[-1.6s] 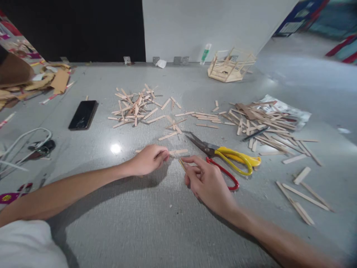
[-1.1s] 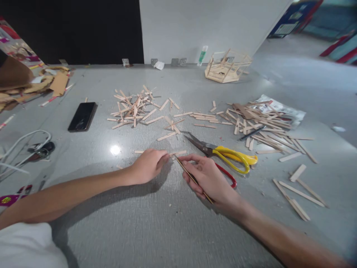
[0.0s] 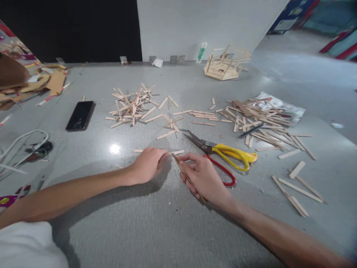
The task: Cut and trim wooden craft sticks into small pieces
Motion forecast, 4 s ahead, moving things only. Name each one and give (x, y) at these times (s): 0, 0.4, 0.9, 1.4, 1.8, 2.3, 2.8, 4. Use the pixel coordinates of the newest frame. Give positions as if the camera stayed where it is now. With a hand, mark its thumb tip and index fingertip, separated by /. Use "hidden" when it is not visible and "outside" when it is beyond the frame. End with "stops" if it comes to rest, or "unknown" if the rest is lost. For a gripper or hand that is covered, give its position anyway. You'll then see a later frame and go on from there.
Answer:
gold utility knife: (189, 179) (187, 177) (187, 177) (192, 175) (197, 176) (207, 178) (220, 153) (237, 165)
wooden craft stick: (173, 153) (173, 153) (172, 154) (171, 153) (173, 155) (176, 161) (180, 140) (188, 170)
left hand: (169, 155)/(161, 166) (169, 156)/(162, 167) (169, 155)/(162, 167) (170, 154)/(161, 166) (171, 155)/(161, 166) (169, 160)/(161, 171) (171, 143)/(167, 161) (178, 169)/(191, 169)
right hand: (176, 160)/(176, 162) (175, 158)/(174, 159) (174, 158)/(175, 159) (177, 157)/(177, 160) (182, 161)/(180, 161) (186, 162)/(184, 165) (211, 148)/(203, 148) (202, 171)/(203, 175)

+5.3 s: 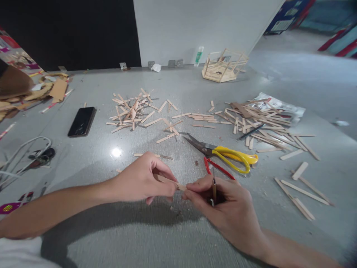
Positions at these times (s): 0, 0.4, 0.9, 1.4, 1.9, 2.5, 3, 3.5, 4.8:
gold utility knife: (214, 190) (214, 187) (220, 172) (223, 165) (219, 176) (200, 165) (201, 148) (221, 159) (201, 188)
wooden craft stick: (174, 184) (172, 180) (178, 160) (188, 177) (190, 162) (179, 164) (167, 160) (173, 165) (170, 172)
left hand: (174, 192)/(177, 198) (184, 190)/(178, 191) (183, 170)/(180, 182) (182, 183)/(181, 199) (182, 169)/(183, 184) (173, 163)/(175, 163) (165, 160)/(164, 164) (168, 161)/(169, 164) (171, 170)/(166, 175)
right hand: (184, 191)/(187, 197) (184, 187)/(188, 192) (193, 172)/(188, 171) (194, 168)/(198, 178) (214, 156)/(200, 159) (196, 163)/(189, 162) (200, 155)/(194, 155) (202, 157)/(200, 149) (178, 177)/(181, 187)

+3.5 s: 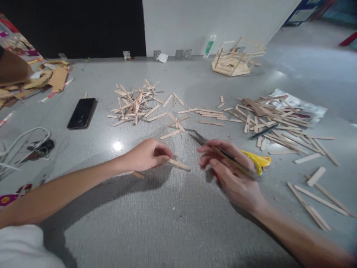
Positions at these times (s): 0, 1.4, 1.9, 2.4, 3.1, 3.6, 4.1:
gold utility knife: (233, 161) (208, 190) (216, 192) (208, 190) (211, 187) (211, 188) (208, 190)
wooden craft stick: (177, 163) (174, 170) stops
left hand: (172, 159)/(173, 162) (175, 168)/(169, 174) stops
right hand: (212, 157)/(209, 148) (182, 176)/(185, 187) (187, 176)/(185, 181) (182, 176)/(184, 184) (184, 175)/(184, 182) (183, 175)/(184, 183) (182, 177)/(184, 186)

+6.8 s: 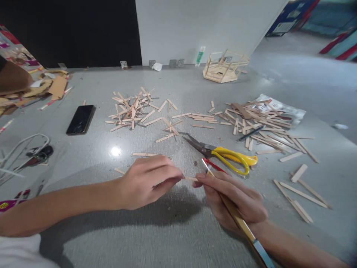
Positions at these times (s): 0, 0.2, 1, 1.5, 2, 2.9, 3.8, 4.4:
gold utility knife: (235, 214) (225, 208) (202, 194) (198, 189) (203, 191) (201, 190) (199, 184) (202, 192)
wooden craft stick: (189, 179) (178, 183) (168, 177) (167, 177) (167, 178) stops
left hand: (176, 177)/(182, 181) (175, 178)/(172, 182) (168, 172)/(164, 176) stops

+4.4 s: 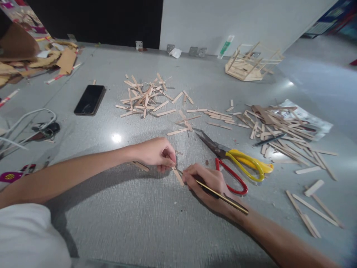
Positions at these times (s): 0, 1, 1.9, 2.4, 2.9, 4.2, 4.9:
gold utility knife: (213, 192) (246, 205) (249, 214) (248, 216) (249, 211) (211, 194) (213, 195)
wooden craft stick: (177, 175) (201, 165) (209, 175) (209, 177) (186, 170) (178, 169) (178, 168)
left hand: (178, 168)/(172, 171) (196, 164)/(198, 163) (194, 184)/(200, 184) (193, 175)/(205, 176) (182, 165)/(177, 172) (179, 164)/(173, 169) (179, 164)/(172, 168)
right hand: (186, 177)/(186, 183) (213, 174)/(212, 172) (219, 181)/(216, 175) (221, 185)/(213, 180) (216, 172)/(221, 165) (187, 177)/(186, 181) (187, 176)/(188, 182)

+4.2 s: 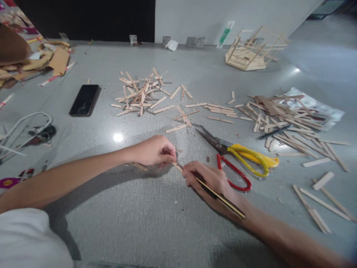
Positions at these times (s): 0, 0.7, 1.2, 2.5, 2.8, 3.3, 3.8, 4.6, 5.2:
gold utility knife: (212, 192) (214, 193) (214, 192) (212, 190) (210, 190) (206, 185) (234, 191) (248, 216) (256, 219)
wooden craft stick: (178, 167) (178, 167) (177, 166) (177, 166) (177, 166) (175, 165) (197, 158) (207, 176) (208, 174)
left hand: (179, 162)/(172, 168) (178, 162)/(171, 167) (179, 162)/(171, 167) (178, 162)/(171, 166) (177, 161)/(170, 166) (178, 163)/(171, 166) (189, 153)/(190, 154) (189, 168)/(198, 176) (192, 173)/(202, 173)
right hand: (187, 175)/(186, 179) (187, 174)/(188, 180) (187, 173)/(185, 177) (187, 173)/(186, 177) (187, 173)/(185, 177) (183, 169)/(186, 177) (208, 168)/(203, 160) (213, 187)/(211, 189) (235, 198)/(220, 176)

